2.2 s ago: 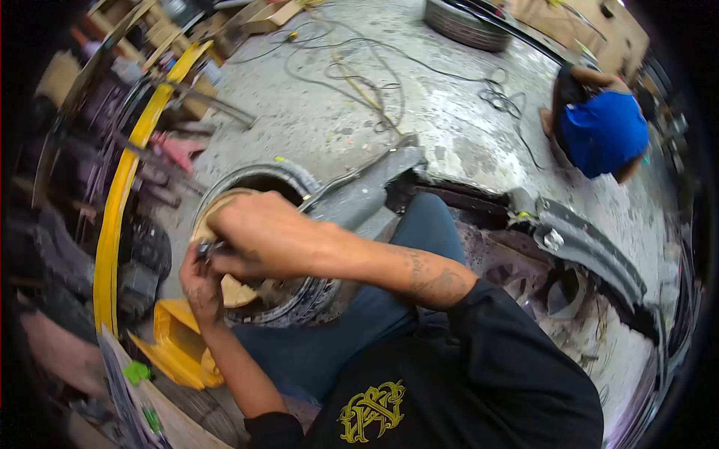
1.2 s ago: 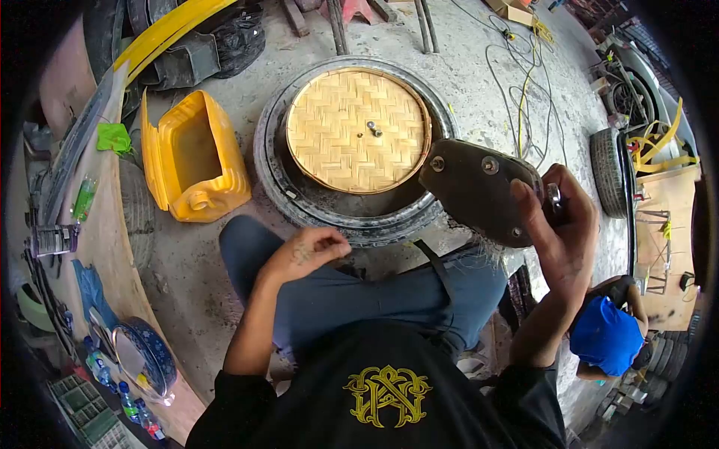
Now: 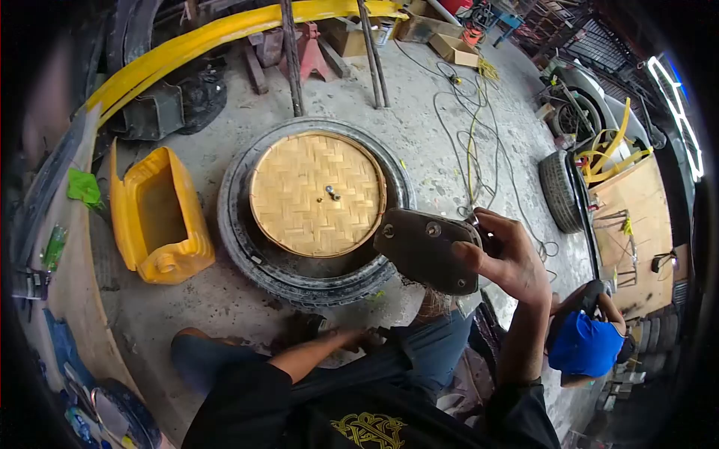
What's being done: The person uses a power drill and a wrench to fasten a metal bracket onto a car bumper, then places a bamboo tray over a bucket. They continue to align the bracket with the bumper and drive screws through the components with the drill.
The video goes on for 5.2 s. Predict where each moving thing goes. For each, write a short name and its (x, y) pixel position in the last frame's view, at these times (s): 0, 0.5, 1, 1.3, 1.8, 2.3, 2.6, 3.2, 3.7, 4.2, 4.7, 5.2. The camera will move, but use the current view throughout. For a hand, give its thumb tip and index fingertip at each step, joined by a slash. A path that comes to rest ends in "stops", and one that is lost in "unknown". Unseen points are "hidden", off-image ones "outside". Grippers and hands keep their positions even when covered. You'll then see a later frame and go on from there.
cordless impact drill: hidden (277, 321) (345, 295) (344, 301) (346, 283) (323, 258) (311, 251) (322, 237) (313, 246) (336, 258) (336, 264) (331, 278)
gray car bumper with end bracket: (444, 267) (468, 272) (493, 291) (500, 288) (497, 285) (509, 287) (505, 287) (507, 292) (508, 292) (508, 298) (499, 285) (487, 282)
small metal wrench: (476, 223) (458, 209) hidden hidden hidden hidden hidden hidden hidden hidden hidden (493, 243)
left hand: (357, 354)/(359, 343) (288, 342)/(291, 315) (376, 320)/(374, 308) (374, 322)/(371, 310) (376, 306)/(372, 302) (337, 290)/(348, 263) (290, 281)/(309, 244) (308, 276)/(334, 243) (309, 282)/(333, 244) (354, 288)/(358, 255) (368, 289)/(370, 268) (358, 294)/(370, 285)
right hand: (459, 249)/(473, 246) (478, 206)/(457, 214) (464, 235)/(455, 224) (472, 232)/(464, 215) (453, 239)/(441, 229) (470, 243)/(449, 235) (481, 248)/(458, 224) (481, 262)/(460, 240) (477, 261)/(456, 235) (474, 265)/(455, 240) (472, 224)/(439, 214) (454, 237)/(434, 234)

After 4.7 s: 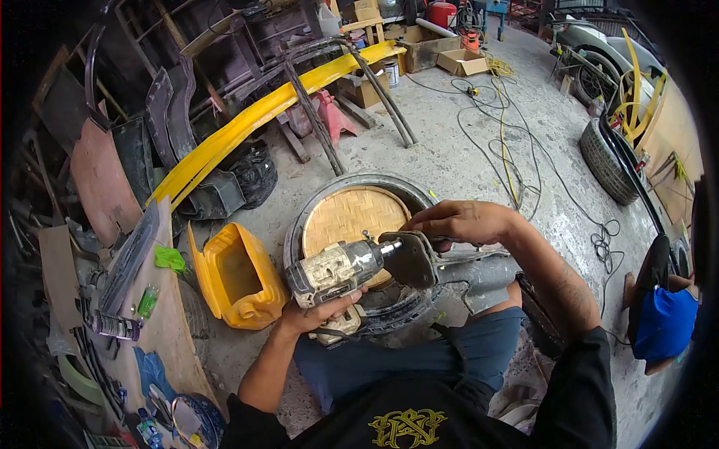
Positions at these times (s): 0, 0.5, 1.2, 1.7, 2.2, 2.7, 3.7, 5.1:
cordless impact drill: (334, 278) (339, 291) (365, 291) (364, 294) (364, 293) (361, 293) (363, 296) (278, 308)
gray car bumper with end bracket: (470, 275) (465, 276) (465, 275) (462, 276) (461, 273) (458, 272) (431, 272) (468, 260)
small metal wrench: hidden (461, 241) (417, 227) (417, 227) (422, 222) (426, 212) hidden hidden
left hand: (358, 293)/(362, 280) (358, 299)/(371, 293) (355, 296)/(387, 296) (363, 298)/(390, 298) (359, 299)/(390, 297) (358, 297)/(390, 297) (365, 300)/(388, 298) (297, 319)/(290, 312)
right hand: (416, 231)/(406, 231) (419, 245)/(410, 246) (411, 239)/(410, 246) (413, 242)/(406, 241) (415, 234)/(411, 235) (418, 229)/(413, 230) (382, 247)/(377, 245) (435, 201)/(430, 193)

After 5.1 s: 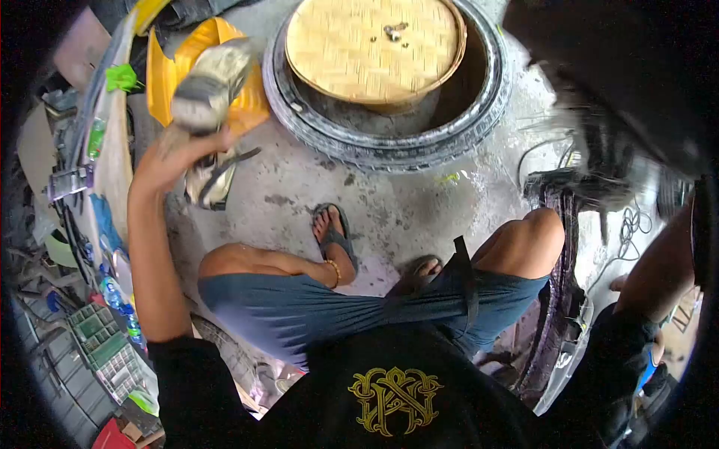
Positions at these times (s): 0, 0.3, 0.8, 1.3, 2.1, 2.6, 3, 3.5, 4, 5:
cordless impact drill: (211, 118) (268, 198) (277, 213) (277, 213) (277, 213) (277, 213) (274, 210) (249, 261) (193, 249) (208, 187)
gray car bumper with end bracket: (607, 146) (584, 176) (577, 147) (625, 137) (661, 186) (625, 177) (556, 257) (350, 273) (356, 245) (419, 244)
left hand: (230, 137)/(229, 124) (280, 206)/(268, 185) (385, 225)/(390, 219) (405, 229)/(408, 229) (243, 100)/(248, 90) (239, 220)/(233, 221) (284, 212)/(269, 201) (255, 262)/(256, 254) (196, 258)/(212, 232) (215, 167)/(235, 178)

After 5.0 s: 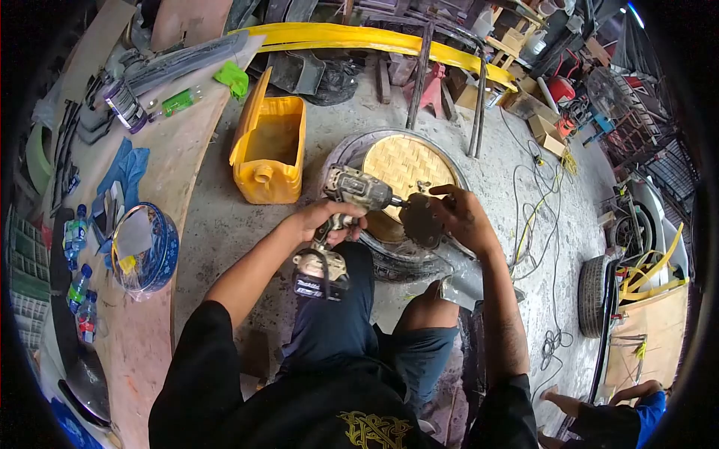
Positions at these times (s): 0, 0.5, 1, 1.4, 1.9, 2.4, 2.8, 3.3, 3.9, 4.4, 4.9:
cordless impact drill: (340, 219) (357, 213) (369, 210) (371, 217) (365, 223) (355, 221) (349, 214) (347, 218) (357, 215) stops
gray car bumper with end bracket: (455, 269) (465, 256) (460, 260) (462, 265) (452, 261) (458, 261) (445, 262) (452, 263) (463, 265) stops
left hand: (360, 212)/(359, 224) (375, 203)/(376, 217) (377, 205)/(376, 218) (369, 208)/(372, 220) (370, 211)/(375, 224) (368, 213)/(369, 225) (365, 208)/(361, 220) (361, 211)/(360, 223) (373, 211)/(371, 221) stops
right hand: (433, 203)/(433, 195) (446, 198)/(442, 195) (440, 208)/(440, 216) (421, 209)/(419, 210) (421, 207)/(424, 212) (422, 190)/(416, 198) (403, 201)/(402, 208) (409, 198)/(408, 208) (427, 213)/(417, 204) (440, 222)/(421, 205) (436, 224)/(419, 202)

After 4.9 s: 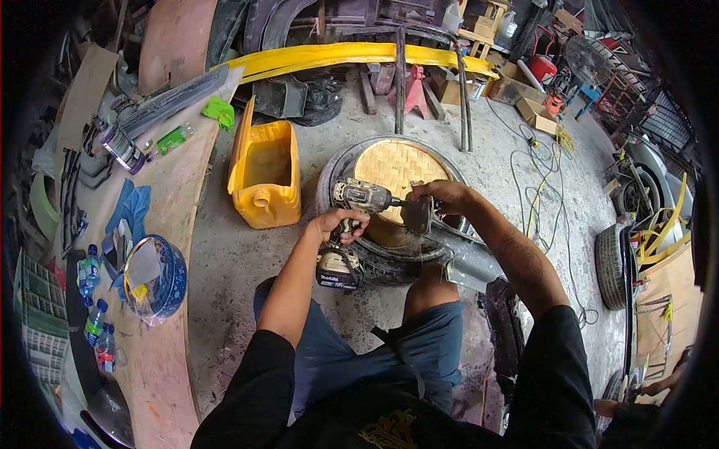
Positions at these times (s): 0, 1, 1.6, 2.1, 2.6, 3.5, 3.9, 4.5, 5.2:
cordless impact drill: (351, 223) (340, 222) (262, 302) (274, 332) stops
gray car bumper with end bracket: (465, 255) (475, 253) (474, 251) (468, 253) (468, 254) (451, 263) (440, 267) (437, 268) (403, 273)
small metal wrench: hidden hidden hidden hidden hidden (423, 210) (410, 218) (409, 225) (369, 238)
left hand: (363, 215)/(363, 227) (351, 213)/(362, 219) (283, 296)/(283, 288) (282, 330)/(274, 324) (400, 199)/(403, 196) (389, 207)/(392, 203) (377, 215)/(383, 209) (374, 221)/(381, 215) (345, 231)/(349, 227)
right hand: (430, 217)/(411, 199) (444, 216)/(421, 198) (433, 192)/(426, 197) (421, 189)/(416, 198) (432, 212)/(414, 202) (415, 222)/(409, 209) (396, 215)/(393, 216) (392, 219)/(391, 223) (362, 231)/(362, 238)

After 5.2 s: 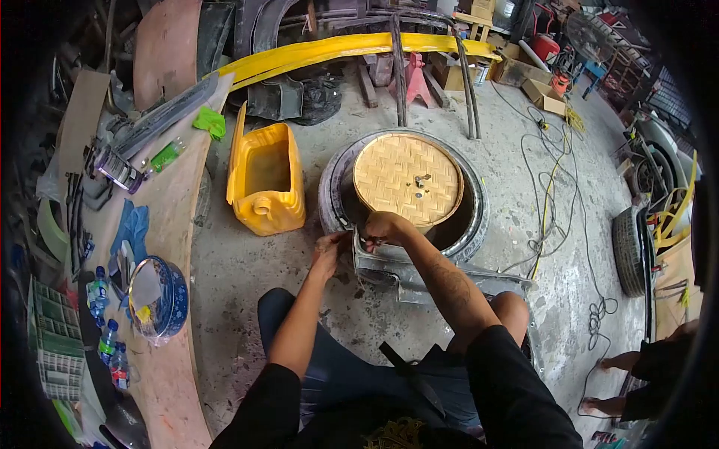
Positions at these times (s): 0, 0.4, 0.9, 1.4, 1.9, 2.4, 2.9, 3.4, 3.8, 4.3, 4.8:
cordless impact drill: (282, 337) (282, 337) (282, 337) (282, 337) (282, 337) (282, 337) (282, 337) (282, 337) (282, 337) (280, 319) (332, 248)
gray car bumper with end bracket: (410, 276) (420, 277) (419, 274) (415, 276) (414, 273) (423, 276) stops
small metal wrench: (370, 244) hidden hidden hidden hidden hidden (384, 221) (416, 186) (394, 244) (386, 294) (380, 277)
left hand: (345, 237)/(350, 231) (349, 233)/(353, 233) (345, 232)/(353, 236) (348, 228)/(351, 230) (348, 236)/(353, 234) (348, 238)/(352, 239) (333, 216)/(333, 214) (375, 166)/(374, 160) (269, 349)/(259, 342) (289, 341)/(286, 341) (311, 255)/(303, 260)
right hand: (362, 236)/(363, 243) (362, 230)/(368, 230) (362, 236)/(366, 232) (361, 234)/(370, 229) (362, 235)/(368, 230) (362, 237)/(367, 230) (385, 229)/(394, 225) (412, 191)/(415, 198) (394, 249)/(399, 245) (382, 281)/(382, 284) (374, 276)/(371, 275)

